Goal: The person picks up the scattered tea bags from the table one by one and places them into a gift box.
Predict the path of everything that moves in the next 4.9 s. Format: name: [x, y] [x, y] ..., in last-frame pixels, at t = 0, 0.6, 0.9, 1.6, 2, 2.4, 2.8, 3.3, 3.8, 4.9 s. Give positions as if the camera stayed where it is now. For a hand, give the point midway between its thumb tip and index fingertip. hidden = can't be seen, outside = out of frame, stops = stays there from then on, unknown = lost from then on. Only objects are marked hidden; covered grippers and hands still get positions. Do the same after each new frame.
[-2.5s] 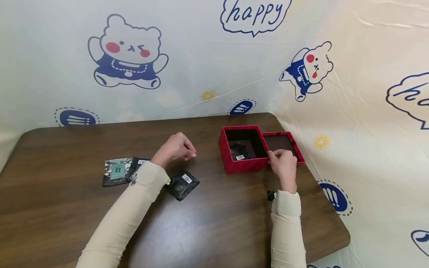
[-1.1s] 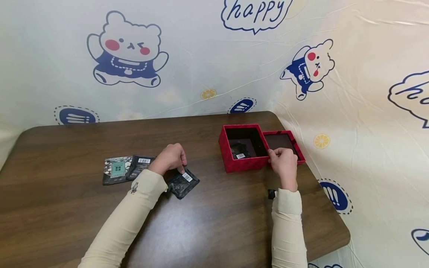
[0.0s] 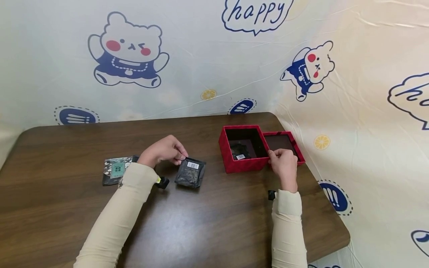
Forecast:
black tea bag with barcode: [190, 173] [204, 153] [209, 141] [216, 136] [223, 135] [230, 135] [236, 137] [243, 141] [239, 147] [241, 152]
left hand: [178, 159] [185, 143] [188, 134] [195, 131] [204, 130] [210, 129] [217, 129] [225, 133] [227, 136] [217, 140]

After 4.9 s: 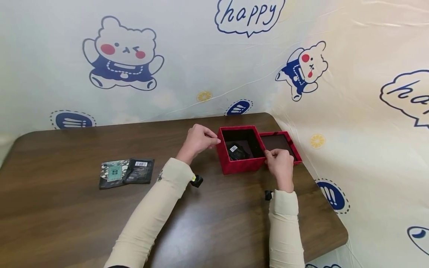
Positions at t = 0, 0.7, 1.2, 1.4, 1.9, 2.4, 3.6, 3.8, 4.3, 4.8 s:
left hand: [213, 140] [196, 143] [183, 143] [179, 144] [168, 147] [155, 147] [133, 152] [131, 153] [127, 158] [125, 163]

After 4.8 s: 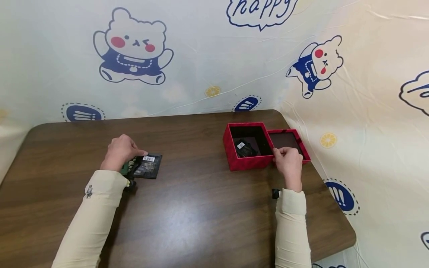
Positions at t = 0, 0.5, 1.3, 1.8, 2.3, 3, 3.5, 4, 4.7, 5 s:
black tea bag with barcode: [147, 166] [147, 168] [155, 161] [165, 154] [186, 147] [205, 137] [220, 137] [229, 135] [240, 136] [243, 137]
left hand: [134, 157] [134, 153] [137, 147] [147, 141] [165, 136] [184, 127] [199, 128] [208, 128] [219, 128] [222, 129]

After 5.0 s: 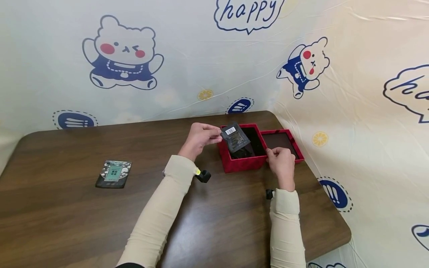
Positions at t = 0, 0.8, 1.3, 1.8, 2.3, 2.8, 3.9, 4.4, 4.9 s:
black tea bag with barcode: [235, 138] [239, 143] [238, 150] stops
left hand: [214, 131] [221, 134] [219, 136] [201, 136] [173, 134] [153, 141] [112, 154] [101, 163] [102, 159]

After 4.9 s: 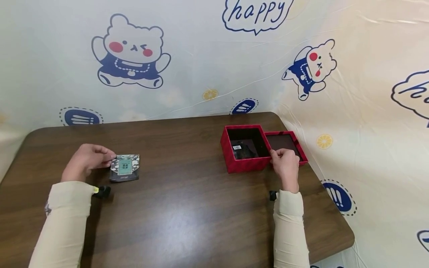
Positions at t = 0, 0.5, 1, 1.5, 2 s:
green patterned tea bag: [125, 168] [150, 154] [191, 139] [227, 137] [236, 136]
left hand: [107, 156] [132, 144] [171, 132] [204, 129] [213, 128]

